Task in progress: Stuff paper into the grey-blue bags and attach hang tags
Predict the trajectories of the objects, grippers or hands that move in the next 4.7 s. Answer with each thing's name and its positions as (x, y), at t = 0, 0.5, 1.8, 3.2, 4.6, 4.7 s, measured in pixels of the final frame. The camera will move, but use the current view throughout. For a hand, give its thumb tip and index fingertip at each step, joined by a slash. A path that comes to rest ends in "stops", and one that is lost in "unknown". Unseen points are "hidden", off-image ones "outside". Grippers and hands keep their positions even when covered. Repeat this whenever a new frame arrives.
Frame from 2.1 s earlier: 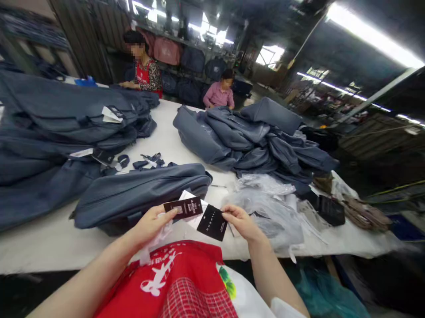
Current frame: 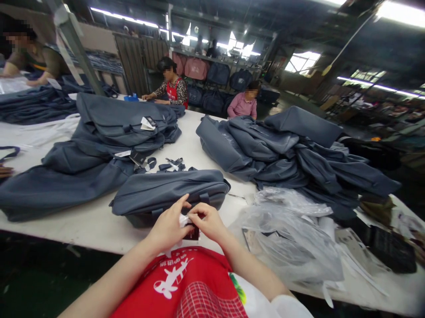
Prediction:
black and white hang tags: (191, 229) (177, 228) (115, 240) hidden (164, 205) (161, 205)
grey-blue bag: (169, 194) (169, 194) (170, 195) (176, 187) (183, 186) (185, 189)
white stuffing paper: (182, 223) (163, 239) (99, 251) (126, 222) (147, 219) (148, 220)
left hand: (189, 225)/(188, 195) (181, 221)/(178, 212) (120, 218)/(123, 225) (157, 207)/(161, 205) (152, 188)/(153, 197) (153, 188)/(154, 197)
right hand: (191, 215)/(190, 217) (207, 189)/(207, 194) (159, 226)/(159, 230) (154, 195)/(155, 198) (174, 186)/(169, 188) (172, 195)/(165, 193)

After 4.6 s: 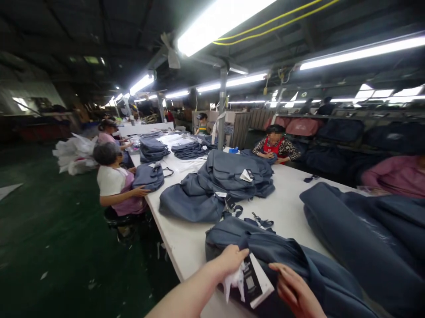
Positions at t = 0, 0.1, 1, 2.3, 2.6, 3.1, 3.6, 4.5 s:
black and white hang tags: (255, 281) (255, 281) (254, 294) (256, 281) (245, 286) (239, 305) outside outside
grey-blue bag: (282, 269) (284, 278) (272, 266) (268, 265) (262, 267) (264, 280) (259, 296) (262, 293)
white stuffing paper: (233, 283) (234, 285) (230, 290) (185, 259) (171, 285) (172, 317) outside (169, 303)
left hand: (247, 248)/(244, 259) (248, 248)/(245, 260) (253, 262)/(243, 274) (195, 234)/(194, 237) (183, 255)/(181, 261) (189, 283)/(189, 288) (181, 302)/(181, 308) (179, 272)/(182, 274)
right hand: (278, 267)/(269, 263) (278, 281)/(262, 266) (258, 286)/(253, 281) (266, 289)/(266, 295) (291, 263)/(292, 246) (283, 297)/(275, 276) outside/(267, 311) outside/(270, 307)

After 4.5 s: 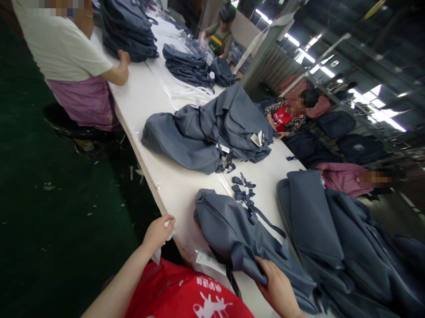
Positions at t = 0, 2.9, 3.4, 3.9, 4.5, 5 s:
grey-blue bag: (249, 247) hidden hidden hidden (347, 159) (347, 159)
grey-blue bag: (311, 221) (311, 221) (319, 215) (298, 226) (310, 262) (310, 262)
white stuffing paper: (161, 245) hidden hidden (252, 254) (278, 292) (250, 275)
white stuffing paper: hidden hidden hidden hidden (298, 291) (321, 313)
right hand: (261, 280)/(254, 259) (294, 312)/(289, 295) (356, 271)/(367, 269) (299, 262)/(297, 263) (311, 288)/(300, 287) outside

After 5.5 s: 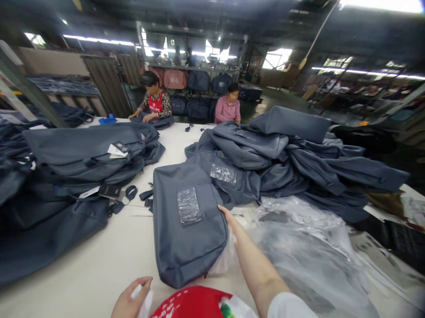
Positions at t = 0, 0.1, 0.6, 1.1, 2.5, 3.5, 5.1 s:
grey-blue bag: (189, 221) (179, 222) (122, 245) (89, 304) (93, 312) (134, 256) (133, 286)
white stuffing paper: (144, 302) (135, 299) (67, 311) outside (123, 298) (93, 270) outside
white stuffing paper: (226, 254) (221, 245) (163, 285) (147, 314) (172, 262) (205, 237) hidden
left hand: (151, 278)/(150, 281) (144, 271)/(145, 267) (104, 264)/(109, 255) outside (136, 256)/(139, 259) (118, 252)/(116, 240) outside
right hand: (216, 204)/(213, 210) (206, 202)/(202, 206) (148, 268)/(138, 253) (164, 274)/(149, 267) (157, 239)/(157, 228) (194, 215)/(195, 207) unknown

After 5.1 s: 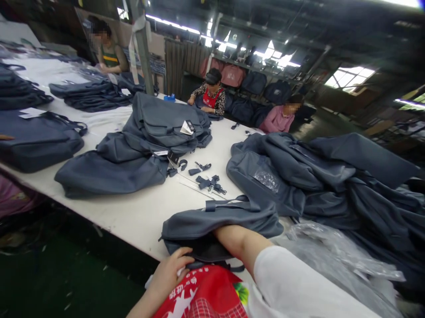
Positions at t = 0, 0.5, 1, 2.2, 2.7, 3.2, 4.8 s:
grey-blue bag: (216, 231) (210, 228) (203, 226) (209, 226) (215, 220) (216, 222) (207, 223)
white stuffing paper: (154, 281) (164, 265) (174, 259) (146, 278) (152, 270) (162, 264) hidden
folded dark blue shoulder strap: (210, 184) (210, 184) (204, 182) (177, 229) (183, 229) hidden hidden
left hand: (185, 267)/(194, 261) (180, 263)/(189, 255) (179, 259)/(185, 251) (150, 246)/(152, 241) (164, 241)/(164, 238) (177, 231)/(180, 227) unknown

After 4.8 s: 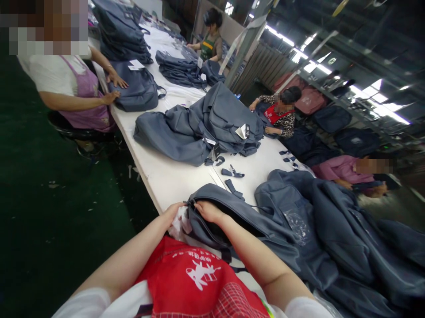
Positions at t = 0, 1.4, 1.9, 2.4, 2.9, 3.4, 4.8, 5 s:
grey-blue bag: (229, 225) (237, 222) (252, 231) (256, 239) (248, 229) (252, 237) (248, 227) (249, 231)
white stuffing paper: hidden (196, 210) (245, 228) (256, 217) (248, 213) (259, 230) hidden (180, 201)
right hand: (194, 205)/(196, 212) (234, 231)/(236, 229) (248, 260)/(251, 247) (255, 229)/(251, 227) (239, 229)/(237, 224) (246, 248)/(243, 245) (287, 231)/(286, 223) (287, 232)/(286, 224)

